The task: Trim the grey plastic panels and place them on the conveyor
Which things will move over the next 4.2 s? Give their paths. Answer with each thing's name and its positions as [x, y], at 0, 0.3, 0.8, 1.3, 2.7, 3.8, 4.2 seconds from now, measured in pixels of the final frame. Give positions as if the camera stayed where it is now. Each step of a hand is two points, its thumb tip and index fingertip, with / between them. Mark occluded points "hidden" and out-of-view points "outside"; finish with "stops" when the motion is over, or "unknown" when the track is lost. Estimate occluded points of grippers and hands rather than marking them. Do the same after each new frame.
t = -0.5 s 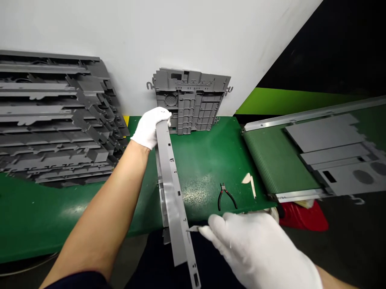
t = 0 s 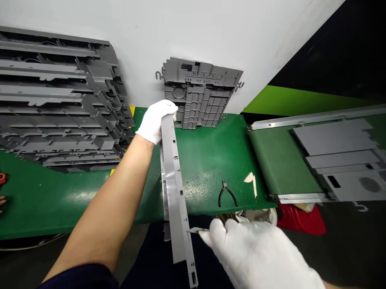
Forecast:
white craft knife: [198, 231] [201, 231] [202, 245] [203, 233] [206, 249] [203, 241] [213, 246]
right hand: [216, 234]/[219, 245] [223, 240]/[222, 246] [211, 245]/[228, 255] [215, 237]/[228, 247] [219, 247]/[235, 258] [215, 240]/[232, 253] [218, 244]/[216, 237]

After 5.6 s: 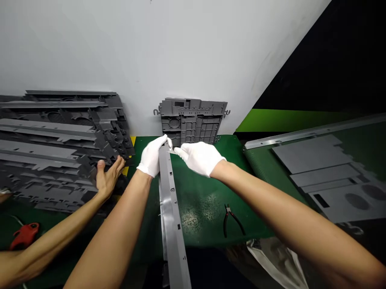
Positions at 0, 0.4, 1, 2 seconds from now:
grey plastic panel: hidden [173, 223] [174, 221] [168, 210]
white craft knife: [175, 152] [173, 150] [175, 151] [181, 144]
right hand: [175, 149]/[185, 159] [174, 149]/[186, 155] [175, 152]/[187, 156] [183, 142]/[188, 160]

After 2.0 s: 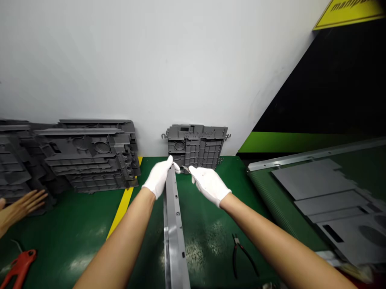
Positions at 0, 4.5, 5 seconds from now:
grey plastic panel: [175, 237] [203, 145] [203, 145]
white craft knife: [188, 169] [291, 256] [288, 266]
right hand: [190, 167]/[194, 184] [300, 260]/[300, 271] [297, 276]/[296, 288]

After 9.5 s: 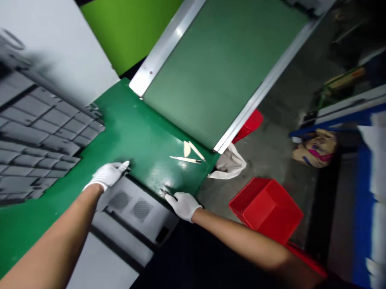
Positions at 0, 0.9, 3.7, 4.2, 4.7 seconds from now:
grey plastic panel: [118, 237] [104, 247] hidden [124, 232] [122, 233]
black and red side cutters: [168, 193] [130, 177] [197, 196] [191, 206] [188, 205]
right hand: [167, 195]/[174, 204] [126, 180]/[139, 185] [199, 197]/[204, 208] [193, 208]/[199, 212] [189, 209]/[196, 212]

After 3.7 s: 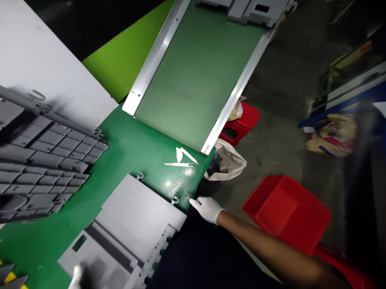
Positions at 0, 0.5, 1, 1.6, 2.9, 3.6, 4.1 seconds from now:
grey plastic panel: hidden [127, 238] [127, 239] [127, 239] [122, 234] [120, 228] [130, 225]
black and red side cutters: [190, 198] [185, 209] [183, 208] [179, 205] [181, 206] [186, 200] [179, 193]
right hand: [191, 199]/[198, 210] [186, 210]/[194, 214] [183, 211]/[191, 214] [178, 209]/[187, 211] [178, 207]/[188, 212] [185, 201]/[192, 210] [178, 195]/[185, 203]

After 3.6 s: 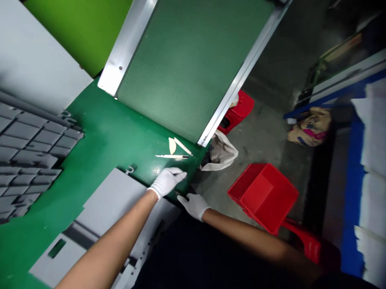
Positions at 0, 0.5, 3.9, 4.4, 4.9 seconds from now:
grey plastic panel: [106, 237] [118, 231] [129, 211] [81, 282] outside
white craft knife: [172, 157] [172, 157] [172, 157] [165, 157] [130, 203]
black and red side cutters: [180, 194] [172, 188] [178, 182] [162, 191] [162, 191]
left hand: [189, 173]/[185, 178] [141, 155]/[138, 159] [143, 151]/[134, 154] unknown
right hand: [178, 196]/[185, 203] [171, 190]/[178, 196] [179, 185]/[182, 196] [166, 168]/[170, 163] [111, 224]/[125, 228]

